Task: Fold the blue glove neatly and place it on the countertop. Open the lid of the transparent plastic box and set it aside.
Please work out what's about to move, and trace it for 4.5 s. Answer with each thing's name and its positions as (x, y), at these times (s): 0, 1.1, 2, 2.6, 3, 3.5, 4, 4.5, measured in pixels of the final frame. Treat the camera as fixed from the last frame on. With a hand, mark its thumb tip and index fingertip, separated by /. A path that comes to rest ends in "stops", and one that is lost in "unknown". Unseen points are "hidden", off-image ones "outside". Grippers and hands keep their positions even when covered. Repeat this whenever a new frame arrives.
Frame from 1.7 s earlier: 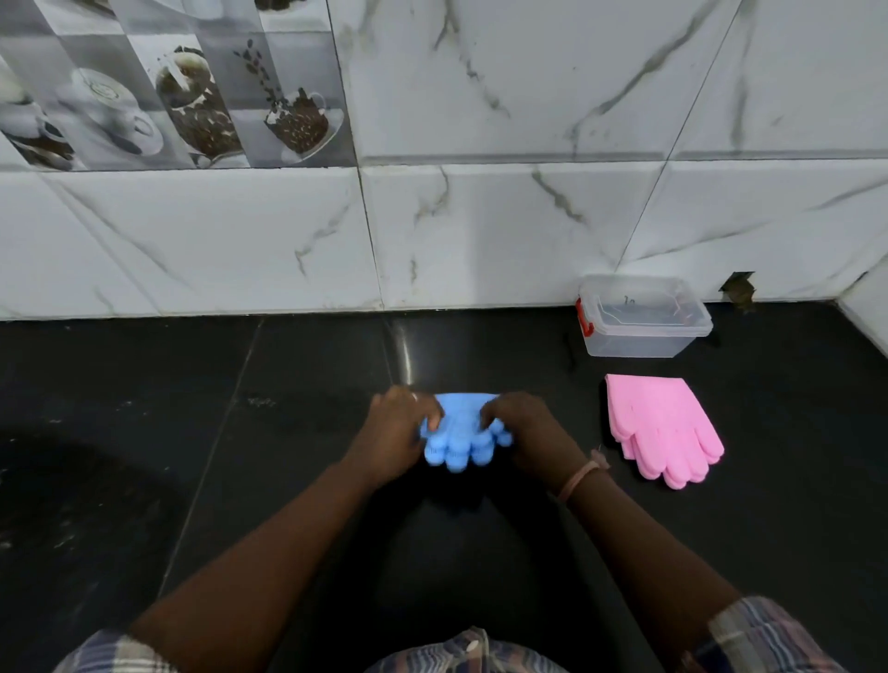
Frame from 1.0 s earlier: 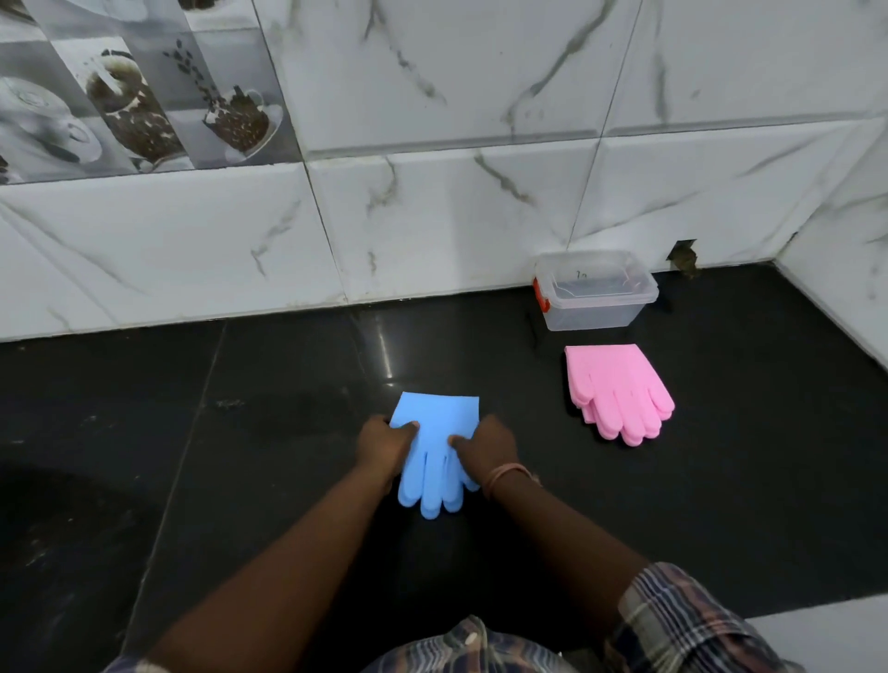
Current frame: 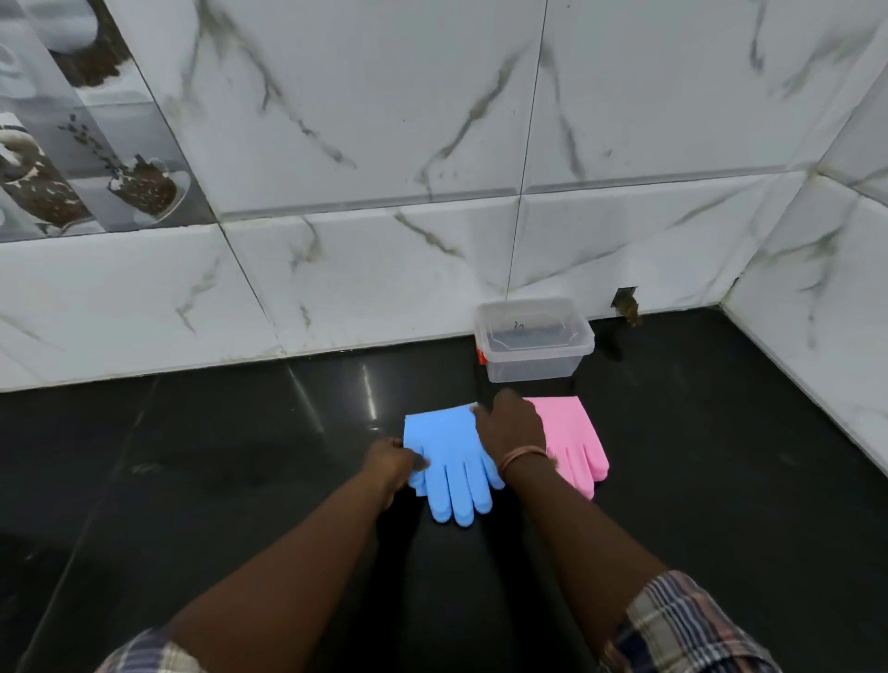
blue rubber gloves: (451, 457) (432, 465) stops
transparent plastic box: (533, 352) (308, 485) (282, 492) (294, 484) (291, 493) (281, 494) (262, 491) (267, 501)
transparent plastic lid: (533, 329) (313, 469) (299, 475) (312, 465) (312, 475) (308, 472) (391, 352) (398, 383)
left hand: (423, 468)/(421, 460) (277, 524)/(292, 526) (234, 539)/(261, 529) (276, 553)/(277, 540) (270, 561)/(274, 545) (270, 557)/(277, 544) (235, 516)/(244, 524) (237, 506)/(261, 477)
right hand: (476, 404)/(495, 404) (340, 490)/(358, 497) (273, 561)/(291, 523) (275, 546)/(280, 515) (267, 569)/(270, 525) (269, 560)/(272, 521) (405, 364)/(414, 357) (453, 371)/(444, 383)

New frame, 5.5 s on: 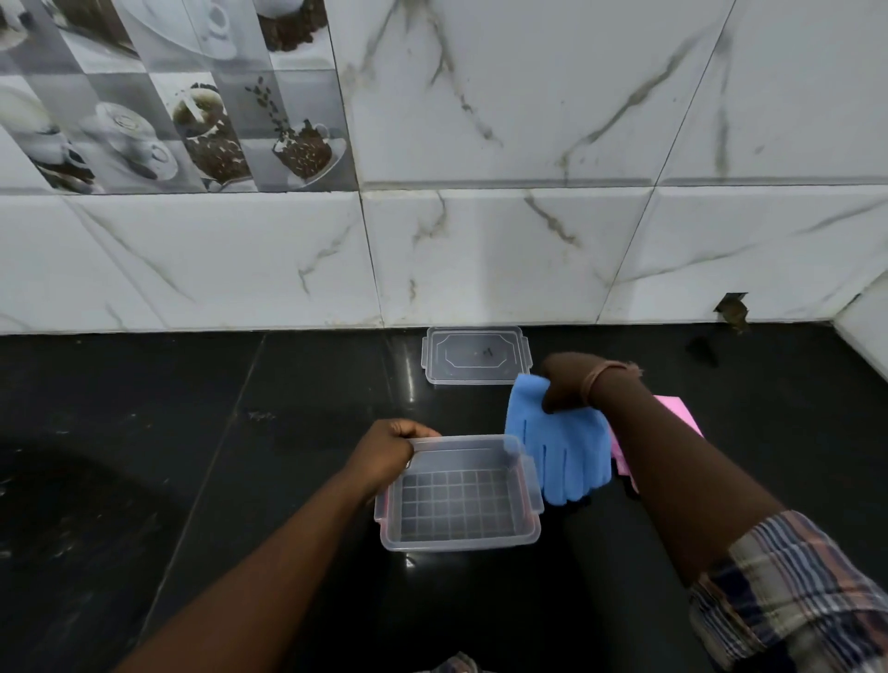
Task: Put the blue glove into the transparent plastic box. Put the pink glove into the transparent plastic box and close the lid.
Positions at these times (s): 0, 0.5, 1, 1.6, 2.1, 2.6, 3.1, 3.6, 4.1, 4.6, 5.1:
blue rubber gloves: (558, 437) (461, 412) (464, 494) (465, 493) (459, 497) (467, 503) (470, 512) (501, 506) stops
pink rubber gloves: (669, 420) (669, 420) (669, 420) (669, 420) (669, 420) (669, 420) (669, 420) (650, 441) (648, 445) (629, 423) (483, 454)
left hand: (407, 456)/(439, 445) (381, 384)/(418, 398) (436, 480)/(437, 465) (442, 505)/(449, 459) (451, 510)/(452, 475) (450, 507)/(456, 468) (452, 499)/(459, 467) (600, 427)/(607, 426) (615, 432)/(626, 443) (565, 381)/(573, 392) (450, 455)/(458, 445)
right hand: (548, 405)/(548, 387) (502, 397)/(486, 371) (506, 494)/(509, 465) (488, 493)/(510, 456) (485, 479)/(488, 463) (496, 510)/(483, 469) (484, 499)/(480, 472) (651, 414)/(671, 409) (647, 440)/(648, 448) (647, 411)/(618, 398) (520, 428)/(493, 429)

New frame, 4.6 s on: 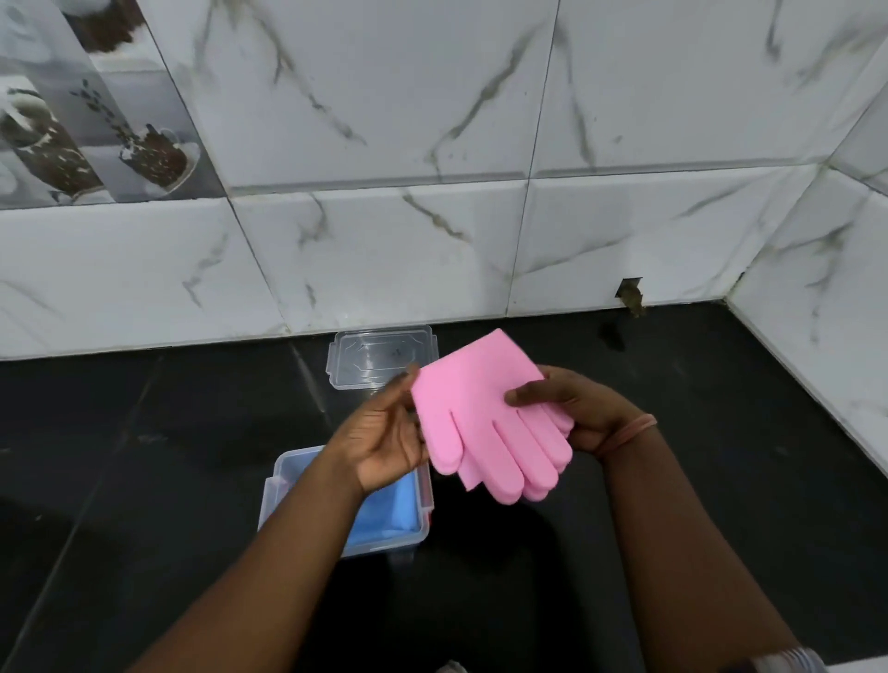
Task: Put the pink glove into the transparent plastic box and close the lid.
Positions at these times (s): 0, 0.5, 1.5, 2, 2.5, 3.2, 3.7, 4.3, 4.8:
pink rubber gloves: (490, 415) (347, 459) (337, 500) (333, 505) (333, 507) (332, 484) (339, 478) stops
transparent plastic lid: (380, 357) (380, 357) (380, 357) (380, 357) (380, 357) (380, 357) (380, 357) (383, 367) (306, 372)
left hand: (430, 378)/(452, 388) (321, 462)/(338, 451) (287, 503)/(302, 458) (306, 511)/(309, 474) (317, 537)/(311, 481) (323, 512)/(318, 456) (322, 516)/(325, 452) (294, 417)/(304, 422) (263, 369)/(265, 354)
right hand: (505, 401)/(486, 390) (384, 429)/(366, 432) (346, 482)/(373, 447) (341, 518)/(334, 460) (362, 522)/(353, 478) (372, 494)/(357, 461) (353, 505)/(365, 498) (375, 385)/(374, 377) (308, 363)/(302, 354)

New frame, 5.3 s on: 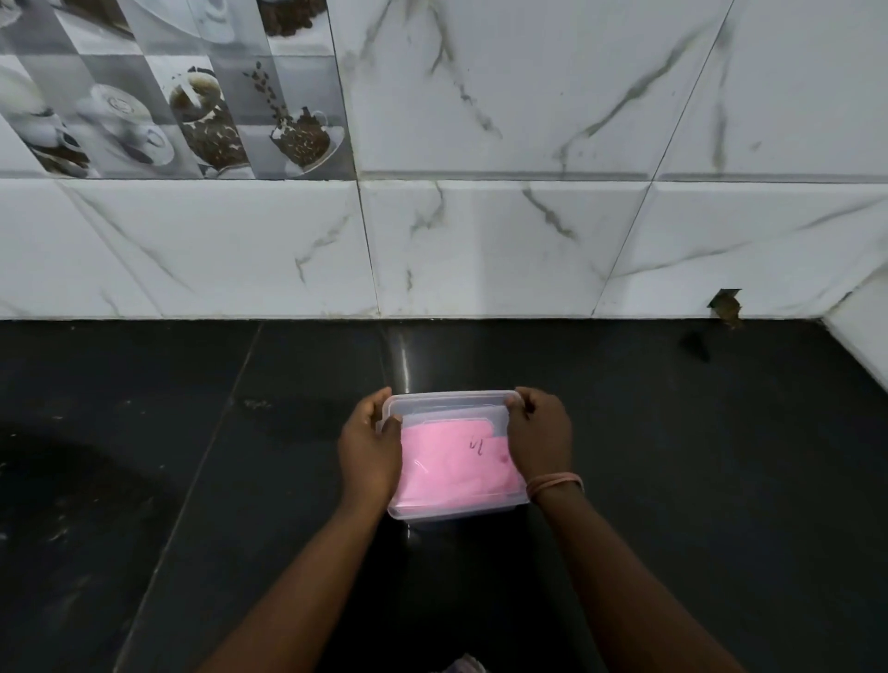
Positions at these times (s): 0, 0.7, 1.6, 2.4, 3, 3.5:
pink rubber gloves: (455, 463) (455, 463) (450, 453) (468, 419) (501, 331) (494, 316)
transparent plastic box: (457, 469) (457, 469) (453, 456) (470, 424) (500, 344) (493, 329)
transparent plastic lid: (455, 450) (455, 452) (451, 449) (470, 418) (501, 332) (494, 317)
left hand: (394, 416)/(391, 395) (390, 428)/(399, 409) (387, 443)/(389, 455) (403, 423)/(415, 422) (449, 337)/(457, 324) (446, 323)/(440, 311)
right hand: (514, 397)/(509, 398) (504, 403)/(503, 396) (513, 419)/(510, 429) (534, 397)/(529, 410) (551, 329)/(544, 343) (547, 307)/(540, 319)

